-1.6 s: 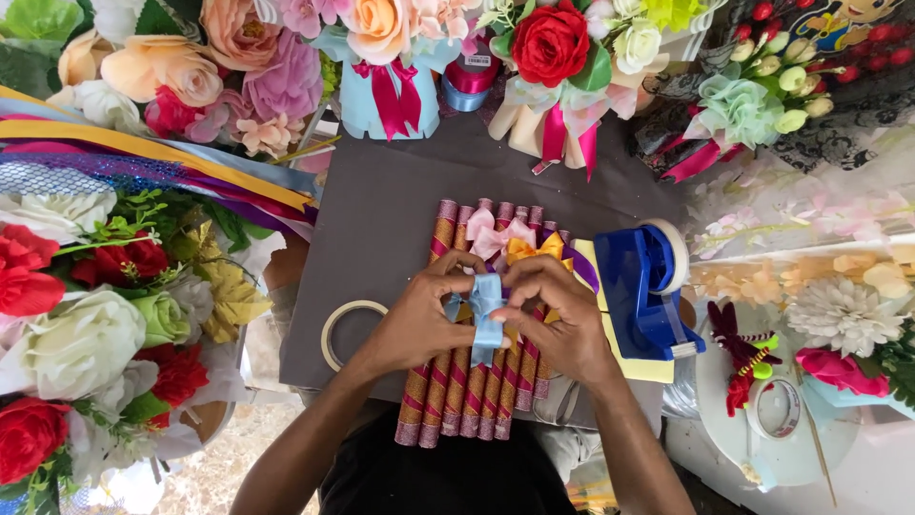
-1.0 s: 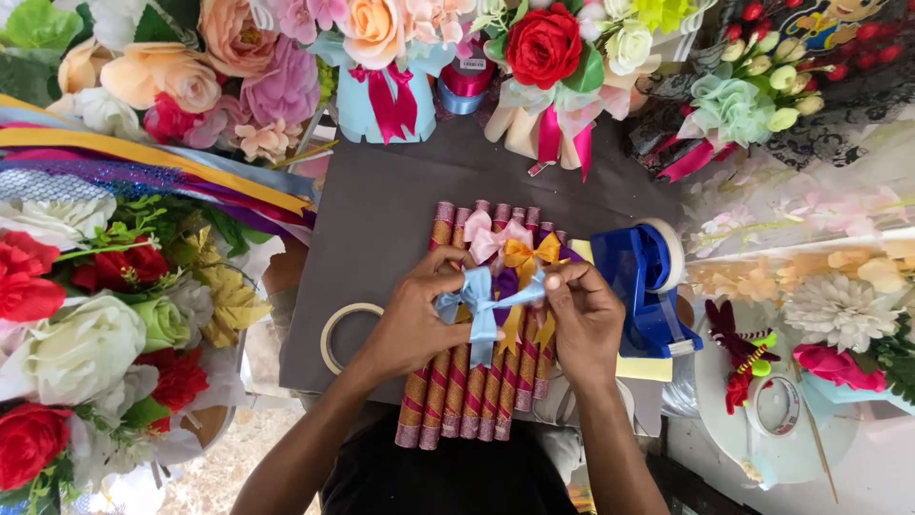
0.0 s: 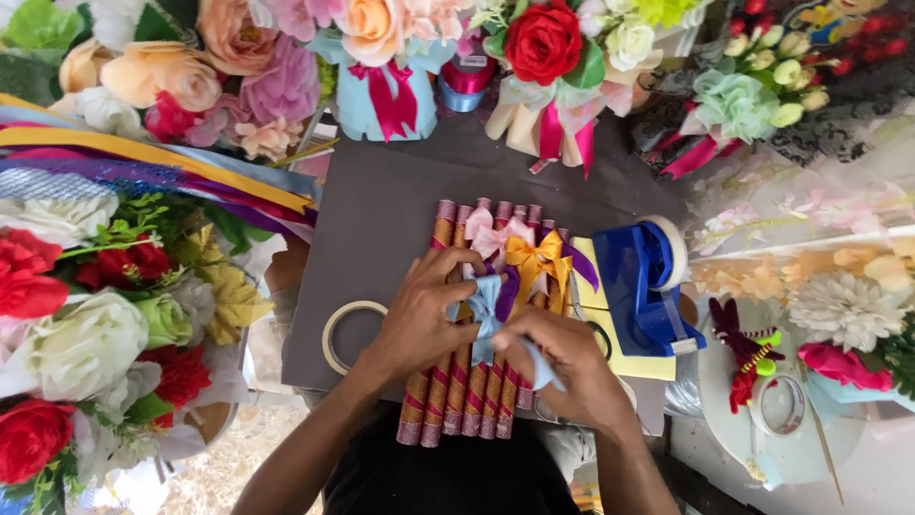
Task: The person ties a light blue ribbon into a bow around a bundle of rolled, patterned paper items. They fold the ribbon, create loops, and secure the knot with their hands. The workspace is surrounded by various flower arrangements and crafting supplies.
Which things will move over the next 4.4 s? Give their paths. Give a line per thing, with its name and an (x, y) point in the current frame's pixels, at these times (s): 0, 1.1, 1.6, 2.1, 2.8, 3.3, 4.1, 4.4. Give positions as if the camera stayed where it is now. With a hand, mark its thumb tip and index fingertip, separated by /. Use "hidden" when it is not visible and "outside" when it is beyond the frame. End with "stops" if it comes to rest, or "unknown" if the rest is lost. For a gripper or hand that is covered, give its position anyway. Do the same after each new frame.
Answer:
light blue satin ribbon bow: (488, 316) (484, 317) (481, 305) (481, 306) (477, 311) (476, 327) (477, 348) (478, 353)
left hand: (497, 327)/(493, 297) (496, 345)/(496, 313) (490, 328)/(481, 293) (485, 329)/(467, 290) (478, 331)/(458, 287) (481, 359)/(477, 344) (502, 349)/(495, 361) (489, 350)/(487, 366)
right hand: (498, 344)/(496, 344) (496, 299)/(495, 307) (499, 296)/(499, 307) (500, 301)/(498, 307) (488, 313)/(486, 307) (485, 332)/(486, 333) (493, 353)/(500, 353) (496, 364)/(501, 371)

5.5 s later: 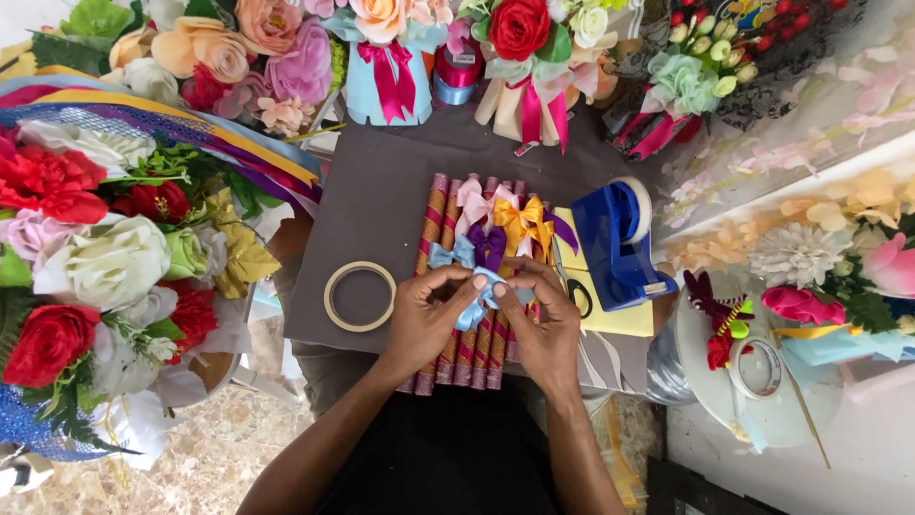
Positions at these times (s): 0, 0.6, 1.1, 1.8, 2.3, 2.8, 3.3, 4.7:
light blue satin ribbon bow: (483, 290) (497, 285) (501, 280) (475, 269) (478, 277) (487, 295) stops
left hand: (484, 280)/(487, 283) (483, 306)/(471, 294) (489, 325)/(476, 310) (472, 297)/(480, 295) (473, 302)/(483, 303) (465, 302)/(473, 296) (469, 304)/(474, 294) (483, 304)/(479, 285)
right hand: (499, 288)/(500, 287) (518, 272)/(515, 279) (522, 266)/(520, 275) (522, 287)/(534, 274) (483, 311)/(488, 312) (491, 323)/(497, 326) (474, 325)/(486, 324) (469, 331)/(480, 335)

